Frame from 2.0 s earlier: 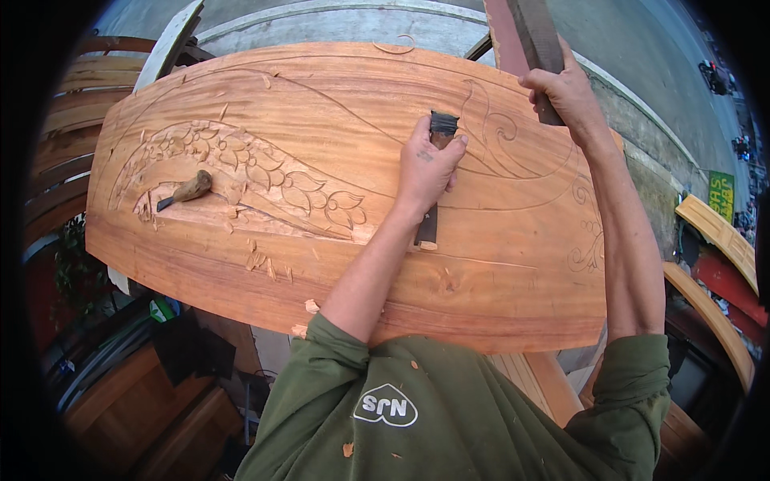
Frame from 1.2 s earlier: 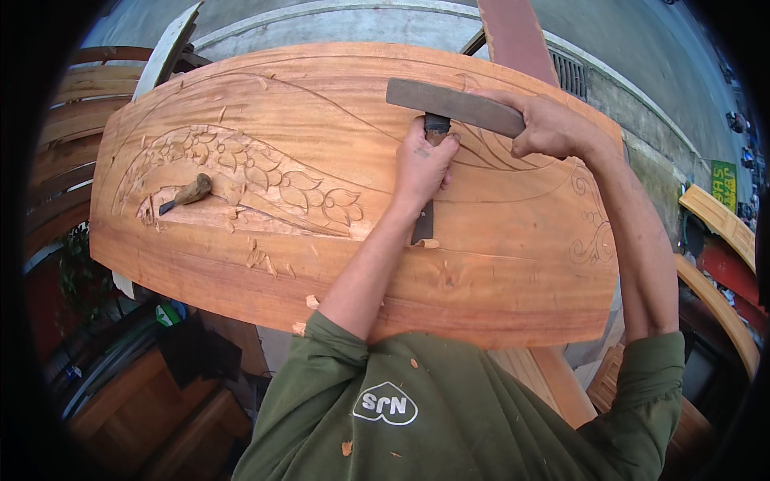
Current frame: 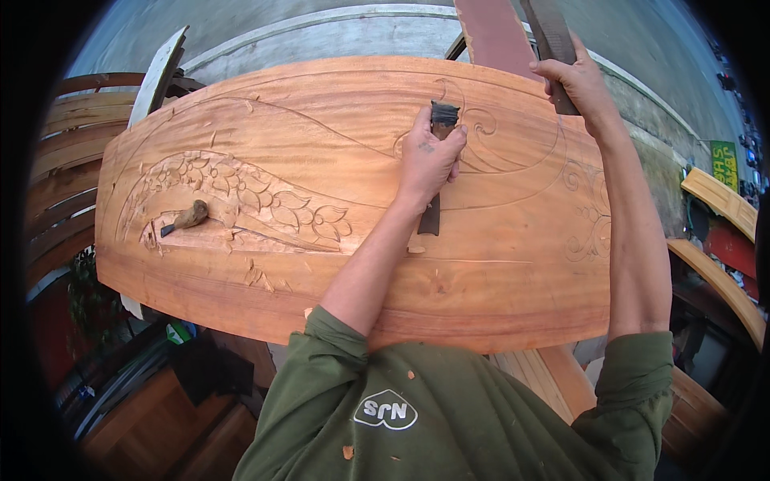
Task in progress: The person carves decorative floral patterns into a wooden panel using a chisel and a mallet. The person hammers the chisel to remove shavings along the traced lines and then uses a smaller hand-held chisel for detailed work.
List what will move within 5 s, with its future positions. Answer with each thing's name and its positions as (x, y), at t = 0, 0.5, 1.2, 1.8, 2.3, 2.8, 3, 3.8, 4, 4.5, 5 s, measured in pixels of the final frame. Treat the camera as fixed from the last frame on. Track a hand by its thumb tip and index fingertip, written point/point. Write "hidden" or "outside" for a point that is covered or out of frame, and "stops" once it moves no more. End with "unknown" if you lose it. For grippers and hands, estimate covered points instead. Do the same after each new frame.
wooden block mallet: (551, 36) (463, 99) (515, 55) (513, 56) (477, 90) (490, 72) (552, 41) (531, 49) (545, 36) (509, 54) (443, 110)
wide chisel with black-taped handle: (437, 166) (432, 170) (432, 178) (432, 183) (431, 184) (390, 182) (407, 177) (407, 180) stops
left hand: (467, 127)/(455, 120) (459, 133)/(448, 130) (462, 141)/(451, 137) (463, 144)/(451, 140) (461, 150)/(449, 145) (414, 131)/(407, 128) (435, 132)/(423, 129) (435, 135)/(422, 131) (433, 138)/(419, 129) (440, 142)/(424, 133) (433, 146)/(418, 139)
right hand: (536, 70)/(547, 22) (506, 123)/(496, 71) (512, 102)/(517, 52) (525, 132)/(511, 71) (509, 152)/(494, 94) (492, 142)/(493, 65) (506, 69)/(524, 32) (508, 75)/(521, 40) (511, 53)/(529, 34) (499, 97)/(509, 31) (489, 137)/(462, 72)

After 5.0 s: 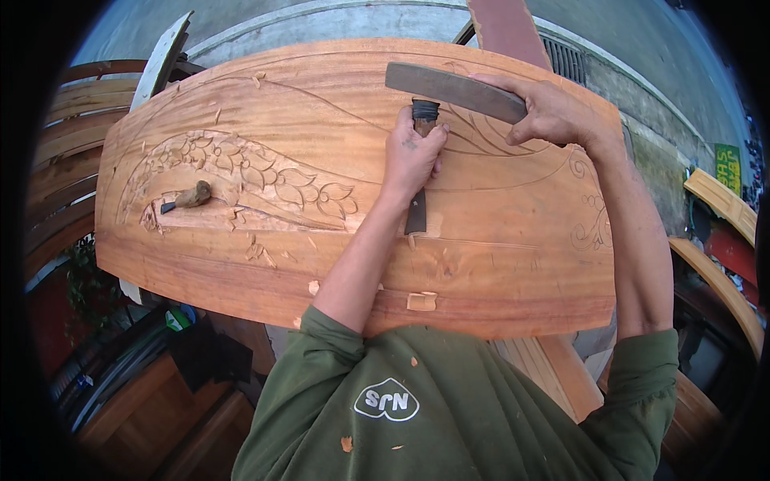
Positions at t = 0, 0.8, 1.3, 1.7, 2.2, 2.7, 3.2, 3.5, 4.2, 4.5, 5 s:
wooden block mallet: (462, 91) (542, 59) (485, 97) (504, 69) (576, 166) (609, 249) (633, 180) (630, 97) (502, 36) (488, 38) (452, 97)
wide chisel with black-taped handle: (421, 165) (426, 156) (441, 165) (441, 170) (369, 252) (390, 313) (400, 155) (409, 154) (413, 159) (416, 162) (413, 167)
left hand: (450, 126)/(434, 119) (451, 109)/(439, 108) (470, 127)/(456, 121) (471, 132)/(458, 125) (399, 250)/(400, 203) (394, 329)/(411, 279) (419, 92)/(415, 104) (438, 105)/(425, 109) (446, 118)/(431, 111) (450, 122)/(434, 115) (448, 126)/(432, 118)
right hand: (506, 121)/(482, 55) (529, 104)/(545, 52) (525, 141)/(505, 77) (525, 146)/(506, 77) (542, 211)/(560, 185) (554, 260)/(571, 251) (574, 224)/(592, 204) (568, 131)/(582, 104) (508, 99)/(504, 32) (504, 104)/(497, 33) (505, 153)/(474, 91)

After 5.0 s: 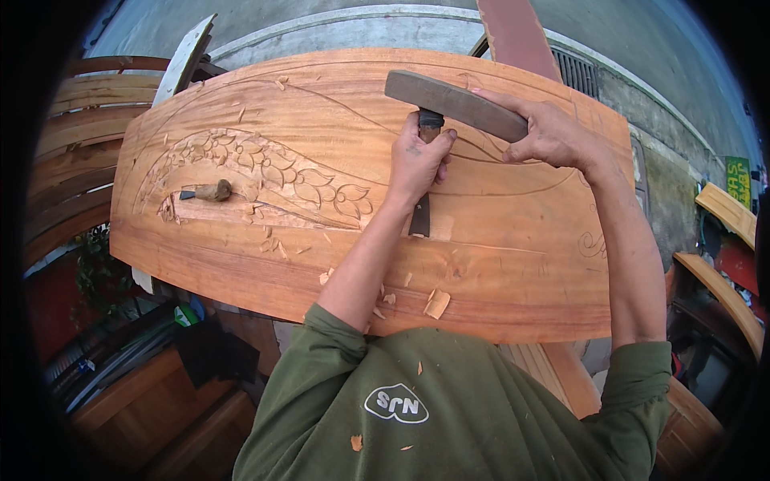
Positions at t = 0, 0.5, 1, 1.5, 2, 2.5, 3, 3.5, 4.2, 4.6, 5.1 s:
wooden block mallet: (462, 105) (535, 89) (656, 78) (513, 78) (517, 93) (568, 59) (496, 111) (522, 80) (549, 98) (589, 62) (564, 76)
wide chisel with black-taped handle: (425, 171) (422, 167) (470, 152) (471, 160) (470, 166) (470, 168) (464, 171) (469, 174) (438, 175) (450, 160) (424, 152)
left hand: (458, 131)/(444, 125) (455, 129)/(453, 125) (499, 117)/(487, 113) (501, 130)/(490, 123) (500, 134)/(489, 126) (498, 135)/(485, 127) (493, 139)/(479, 128) (500, 142)/(487, 129) (468, 138)/(464, 135) (478, 125)/(469, 119) (440, 109)/(429, 103)
right hand: (512, 157)/(483, 99) (525, 168)/(541, 99) (628, 75)/(629, 64) (549, 114)/(545, 60) (558, 134)/(530, 76) (553, 110)/(556, 60) (540, 131)/(533, 77) (549, 137)/(532, 73) (562, 176)/(564, 112) (563, 84)/(574, 57) (541, 123)/(557, 83)

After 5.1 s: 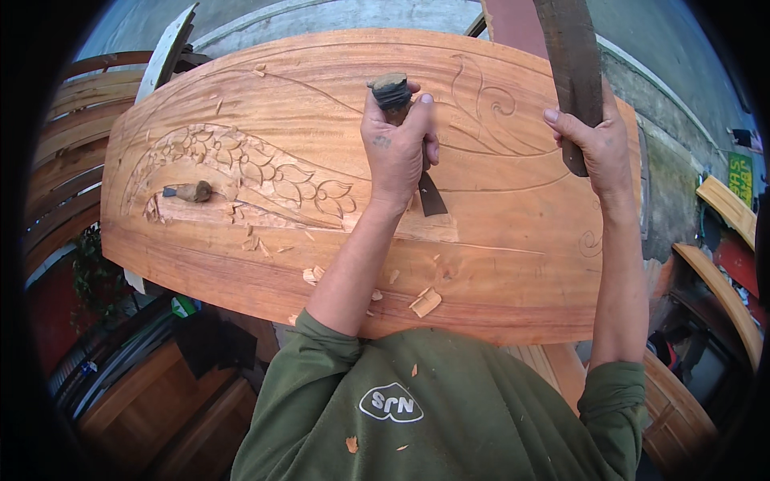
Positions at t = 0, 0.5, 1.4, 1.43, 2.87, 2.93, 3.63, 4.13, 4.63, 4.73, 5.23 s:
wooden block mallet: (574, 63) (481, 69) (564, 47) (579, 42) (557, 61) (562, 59) (509, 102) (557, 102) (616, 236) (623, 248) (627, 251)
wide chisel with black-taped handle: (410, 146) (434, 150) (447, 160) (448, 160) (444, 161) (449, 160) (460, 169) (395, 205) (427, 288) (438, 314) (398, 296)
left hand: (429, 97)/(417, 90) (462, 111)/(449, 103) (481, 124)/(468, 114) (482, 124)/(469, 115) (467, 116)/(458, 110) (477, 118)/(467, 111) (500, 138)/(487, 128) (444, 178)/(441, 162) (459, 287)/(480, 250) (468, 313)/(490, 283) (433, 301)/(452, 276)
right hand: (546, 115)/(565, 69) (527, 104)/(534, 54) (554, 86)/(565, 36) (551, 88)/(561, 38) (541, 113)/(550, 52) (542, 99)/(558, 40) (552, 139)/(537, 71) (565, 186)/(571, 112) (573, 260)/(589, 241) (578, 260)/(595, 249) (582, 256)/(596, 250)

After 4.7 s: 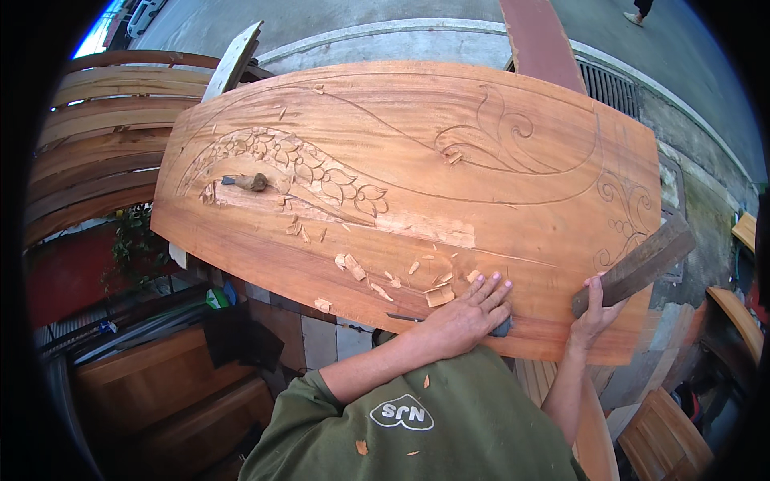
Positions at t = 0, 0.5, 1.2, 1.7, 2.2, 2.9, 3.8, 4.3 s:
wooden block mallet: (638, 267) (642, 270) (598, 316) (597, 307) (594, 303) (597, 289) (606, 317) (478, 387)
wide chisel with black-taped handle: (455, 322) (411, 312) (355, 299) (307, 297) (313, 302) (306, 303) (263, 223) (263, 223)
small chisel with bare wooden handle: (245, 182) (245, 182) (245, 182) (245, 182) (245, 182) (245, 182) (249, 178) (278, 219)
left hand: (481, 320)/(504, 292) (449, 304)/(469, 282) (403, 329)/(428, 312) (379, 299)/(387, 263) (384, 295)/(389, 257) (376, 280)/(375, 244) (258, 186)/(263, 166) (309, 224)/(296, 208)
right hand: (592, 278)/(611, 269) (597, 275)/(612, 270) (557, 305)/(569, 306) (553, 298)/(570, 299) (553, 293)/(570, 293) (554, 288)/(576, 285) (569, 305)/(578, 307) (420, 364)/(448, 367)

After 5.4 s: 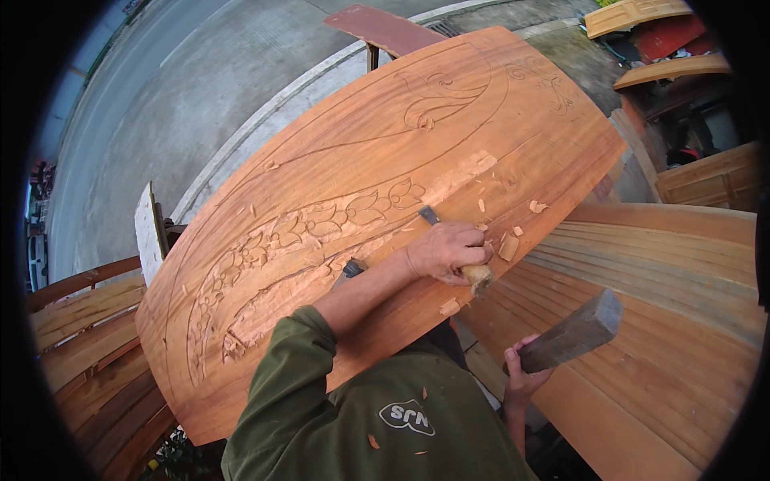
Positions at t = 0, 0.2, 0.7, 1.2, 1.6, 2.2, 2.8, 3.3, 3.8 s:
wooden block mallet: (570, 335) (573, 335) (569, 333) (510, 332) (504, 373) (480, 357) (513, 354) (466, 366) (449, 308)
small chisel with bare wooden handle: (455, 248) (456, 251) (456, 250) (453, 251) (452, 251) (450, 252) (443, 257) (439, 256) (439, 251)
left hand: (477, 277)/(487, 256) (477, 280)/(485, 258) (479, 282)/(486, 261) (474, 280)/(479, 260) (472, 282)/(479, 265) (467, 281)/(475, 262) (464, 280)/(470, 271) (456, 290)/(465, 270) (455, 288)/(465, 273)
right hand: (508, 351)/(540, 336) (507, 350)/(534, 337) (499, 350)/(526, 335) (484, 316)/(519, 302) (485, 315)/(518, 307) (485, 313)/(515, 303) (484, 346)/(528, 331) (479, 319)/(507, 311) (479, 307)/(499, 291)

